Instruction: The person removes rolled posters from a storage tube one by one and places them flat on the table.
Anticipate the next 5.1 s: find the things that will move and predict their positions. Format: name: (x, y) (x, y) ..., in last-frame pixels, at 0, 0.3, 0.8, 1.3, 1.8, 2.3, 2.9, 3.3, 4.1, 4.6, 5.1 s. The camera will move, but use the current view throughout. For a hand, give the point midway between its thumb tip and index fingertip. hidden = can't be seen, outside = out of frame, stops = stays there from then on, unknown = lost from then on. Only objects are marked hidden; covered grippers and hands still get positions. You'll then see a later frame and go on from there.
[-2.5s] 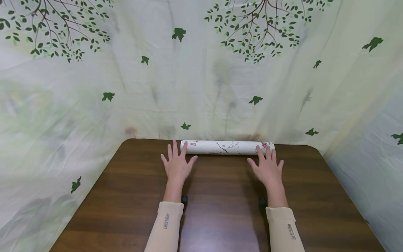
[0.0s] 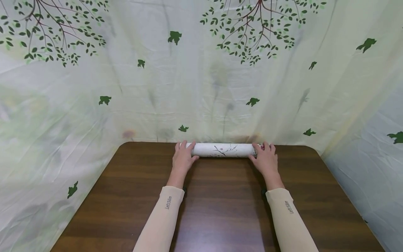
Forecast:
white floral-patterned storage tube: (226, 150) (226, 151) (227, 154) (228, 160) (230, 162) (234, 164) (238, 165) (240, 165) (239, 165) (240, 166) (242, 167)
left hand: (191, 149) (191, 150) (189, 152) (190, 158) (191, 163) (195, 165) (198, 166) (199, 166) (199, 167) stops
right hand: (245, 149) (245, 150) (246, 153) (248, 158) (250, 159) (252, 160) (243, 160) (229, 162) (213, 168) stops

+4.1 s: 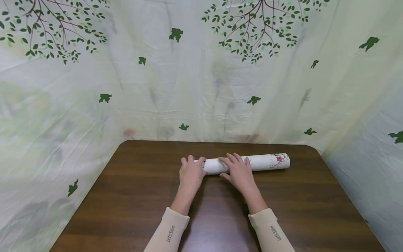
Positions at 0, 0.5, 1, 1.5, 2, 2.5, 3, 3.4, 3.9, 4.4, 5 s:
left hand: (200, 165) (201, 166) (202, 167) (199, 163) (190, 161) (190, 163) (188, 163) (188, 163) (185, 162) (182, 162) (186, 164)

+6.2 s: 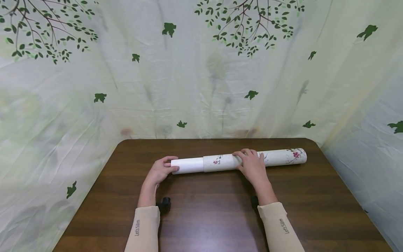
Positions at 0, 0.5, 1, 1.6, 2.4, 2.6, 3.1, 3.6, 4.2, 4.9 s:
white floral-patterned storage tube: (255, 160) (260, 160) (264, 160) (267, 160) (271, 160) (271, 160) hidden hidden (277, 160) (278, 160)
racing car poster with white back: (187, 166) (187, 165) (187, 166) (184, 168) (184, 169) (184, 169) (183, 169) (182, 170) (181, 170) (177, 171)
left hand: (173, 163) (168, 164) (163, 165) (156, 167) (151, 168) (150, 168) (146, 169) (143, 170) (139, 171) (129, 174)
right hand: (229, 160) (234, 160) (238, 160) (240, 160) (245, 160) (245, 160) unknown

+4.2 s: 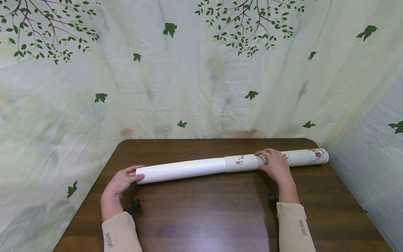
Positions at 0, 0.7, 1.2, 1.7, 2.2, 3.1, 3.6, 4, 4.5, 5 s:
white floral-patterned storage tube: (277, 160) (279, 159) (286, 161) (285, 161) (285, 161) (286, 160) (284, 158) (279, 153) (273, 146) (270, 142)
racing car poster with white back: (181, 170) (177, 171) (178, 171) (196, 173) (210, 174) (214, 176) (214, 177) (214, 176) (216, 176) (221, 173)
left hand: (139, 171) (130, 174) (127, 175) (145, 172) (160, 169) (163, 170) (163, 170) (163, 170) (165, 168) (169, 166)
right hand: (251, 160) (251, 159) (255, 156) (254, 155) (263, 155) (285, 159) (283, 156) (278, 152) (273, 145) (270, 141)

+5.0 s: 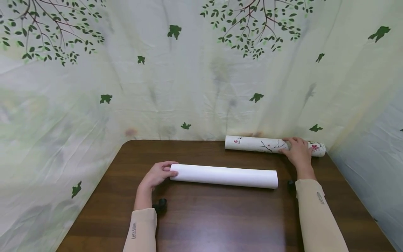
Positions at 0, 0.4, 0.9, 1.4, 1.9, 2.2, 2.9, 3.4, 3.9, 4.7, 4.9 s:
racing car poster with white back: (224, 176) (227, 175) (228, 170) (232, 166) (240, 162) (251, 165) (253, 164) (251, 161) (249, 155) (243, 157) (242, 159)
left hand: (173, 168) (175, 167) (177, 166) (182, 165) (193, 164) (201, 169) (207, 170) (204, 171) (215, 165) (214, 170) (215, 171)
right hand: (275, 144) (273, 142) (273, 139) (271, 137) (249, 146) (243, 150) (253, 169) (254, 165) (253, 159) (254, 153) (257, 153)

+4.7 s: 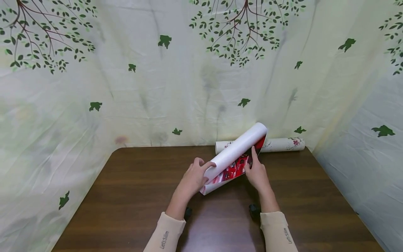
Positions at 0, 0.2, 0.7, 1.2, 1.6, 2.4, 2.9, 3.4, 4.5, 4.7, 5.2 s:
racing car poster with white back: (234, 159) (233, 161) (233, 164) (228, 170) (232, 178) (225, 192) (221, 198) (218, 200) (226, 201) stops
left hand: (206, 173) (207, 174) (210, 181) (223, 182) (224, 193) (229, 192) (217, 197) (201, 197) (182, 192) (176, 193) (170, 194)
right hand: (244, 155) (247, 155) (246, 154) (241, 157) (243, 160) (229, 167) (231, 172) (237, 173) (261, 180) (263, 181) (267, 182)

